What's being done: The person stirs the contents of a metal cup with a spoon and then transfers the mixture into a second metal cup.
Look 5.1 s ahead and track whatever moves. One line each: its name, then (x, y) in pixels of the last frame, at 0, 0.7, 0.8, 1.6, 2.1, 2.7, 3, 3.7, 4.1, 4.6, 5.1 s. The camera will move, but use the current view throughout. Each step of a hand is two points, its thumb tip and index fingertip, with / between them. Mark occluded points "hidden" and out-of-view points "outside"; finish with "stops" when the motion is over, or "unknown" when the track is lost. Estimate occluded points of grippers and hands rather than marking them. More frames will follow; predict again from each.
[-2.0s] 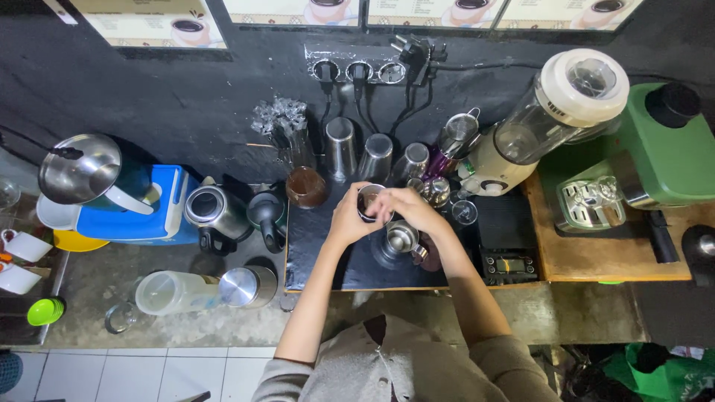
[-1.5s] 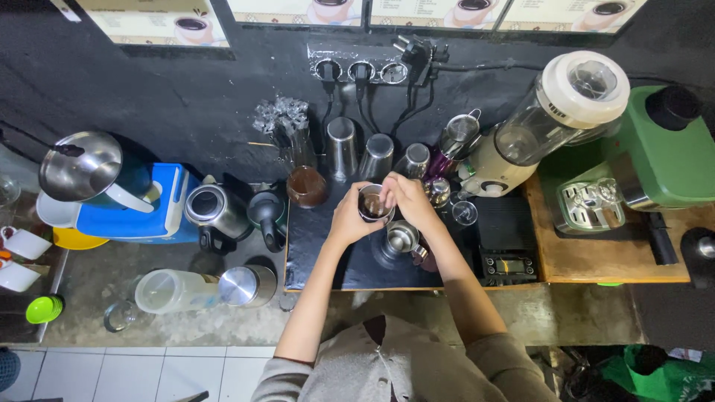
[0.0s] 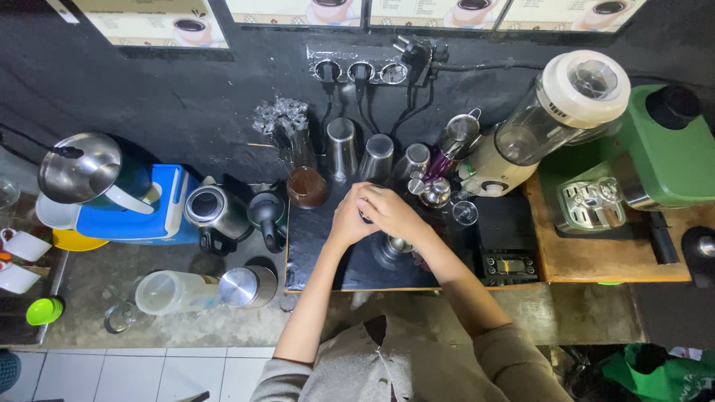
left hand: (384, 219)/(369, 186) (385, 220)/(366, 188) (385, 222)/(366, 189) (371, 238)/(357, 188) (376, 233)/(363, 187) (378, 233)/(367, 184) (380, 233)/(364, 183) (383, 229)/(359, 186) (382, 232)/(359, 186) (385, 238)/(361, 185) (383, 230)/(367, 189)
right hand: (361, 203)/(360, 202) (360, 187)/(366, 189) (365, 186)/(366, 186) (370, 182)/(373, 188) (373, 186)/(376, 188) (380, 186)/(375, 185) (382, 188)/(378, 185) (381, 193)/(380, 192) (380, 195)/(380, 194) (376, 198)/(375, 194) (375, 203)/(370, 200)

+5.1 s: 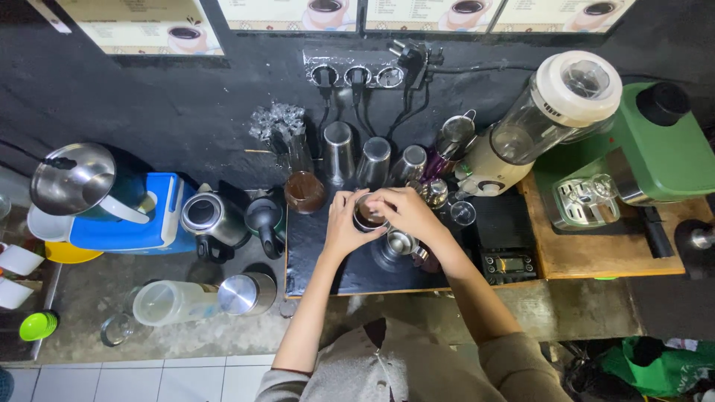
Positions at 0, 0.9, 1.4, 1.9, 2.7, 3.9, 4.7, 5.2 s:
right hand: (374, 204)/(369, 201) (359, 212)/(357, 203) (364, 203)/(366, 202) (360, 207)/(357, 203) (360, 185)/(367, 193) (377, 193)/(373, 204) (361, 208)/(362, 210) (382, 176)/(385, 179)

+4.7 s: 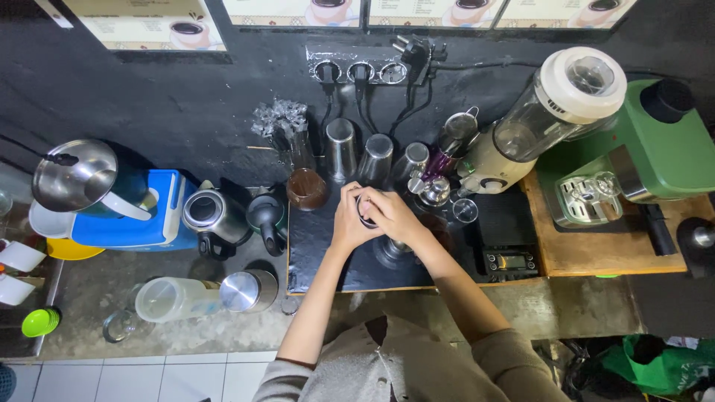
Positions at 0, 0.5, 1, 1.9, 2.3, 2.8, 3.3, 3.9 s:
right hand: (365, 204)/(366, 206) (387, 173)/(389, 175) (371, 179)/(375, 185) (388, 182)/(386, 190) (386, 186)/(382, 196) (382, 189)/(379, 193) (385, 186)/(380, 193) (386, 184)/(384, 190)

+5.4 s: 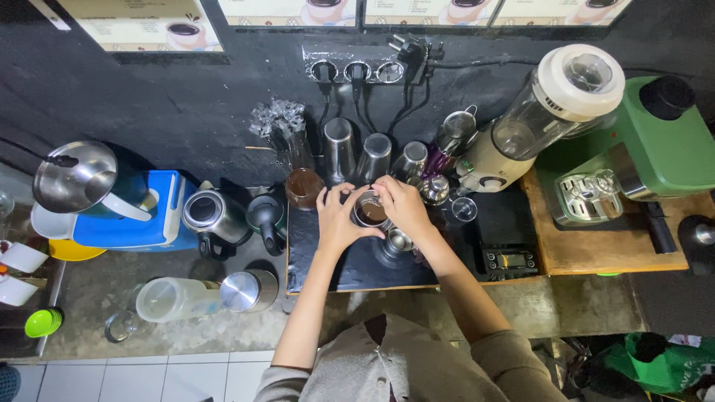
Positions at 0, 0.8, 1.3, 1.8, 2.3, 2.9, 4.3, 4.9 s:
left hand: (384, 236)/(366, 189) (385, 240)/(360, 196) (384, 233)/(355, 192) (384, 225)/(359, 196) (380, 223)/(350, 205) (379, 233)/(355, 199) stops
right hand: (377, 186)/(376, 187) (379, 185)/(379, 183) (374, 188)/(373, 190) (377, 176)/(379, 175) (386, 178)/(387, 176) (370, 199)/(372, 204) (364, 211)/(361, 216) (383, 200)/(375, 203)

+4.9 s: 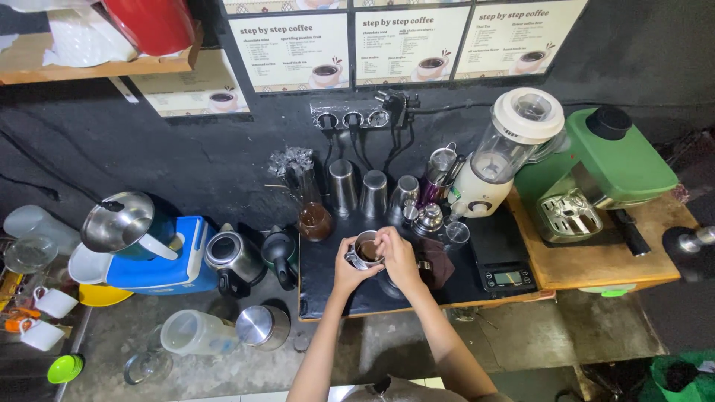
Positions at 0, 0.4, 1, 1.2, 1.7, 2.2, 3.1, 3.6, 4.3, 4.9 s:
right hand: (385, 235)/(379, 238) (381, 239)/(375, 242) (376, 242)/(373, 250) (376, 245)/(370, 242) (369, 247)/(367, 251) (380, 238)/(375, 239) (376, 242)/(370, 243) (373, 245)/(368, 249) (370, 244)/(364, 244) (357, 241)/(360, 239)

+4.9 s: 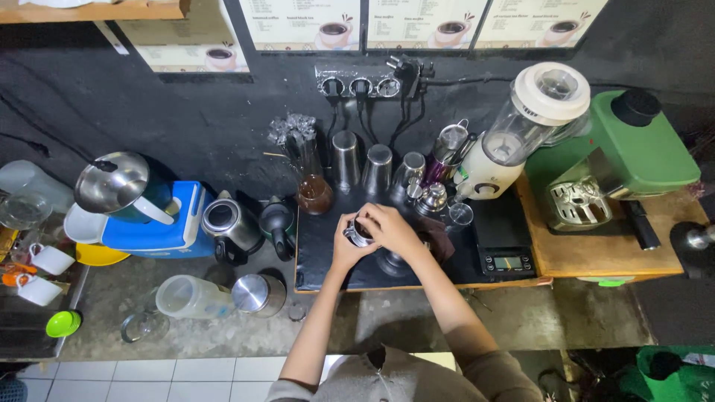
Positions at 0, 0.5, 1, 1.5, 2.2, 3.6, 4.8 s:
left hand: (380, 241)/(361, 217) (380, 244)/(361, 219) (377, 252)/(358, 214) (377, 245)/(352, 205) (371, 247)/(350, 204) (375, 249)/(341, 206) (378, 246)/(351, 207)
right hand: (361, 219)/(364, 218) (364, 212)/(368, 209) (368, 203)/(371, 200) (366, 208)/(369, 206) (366, 211)/(368, 210) (370, 211)/(366, 208) (362, 217)/(361, 215)

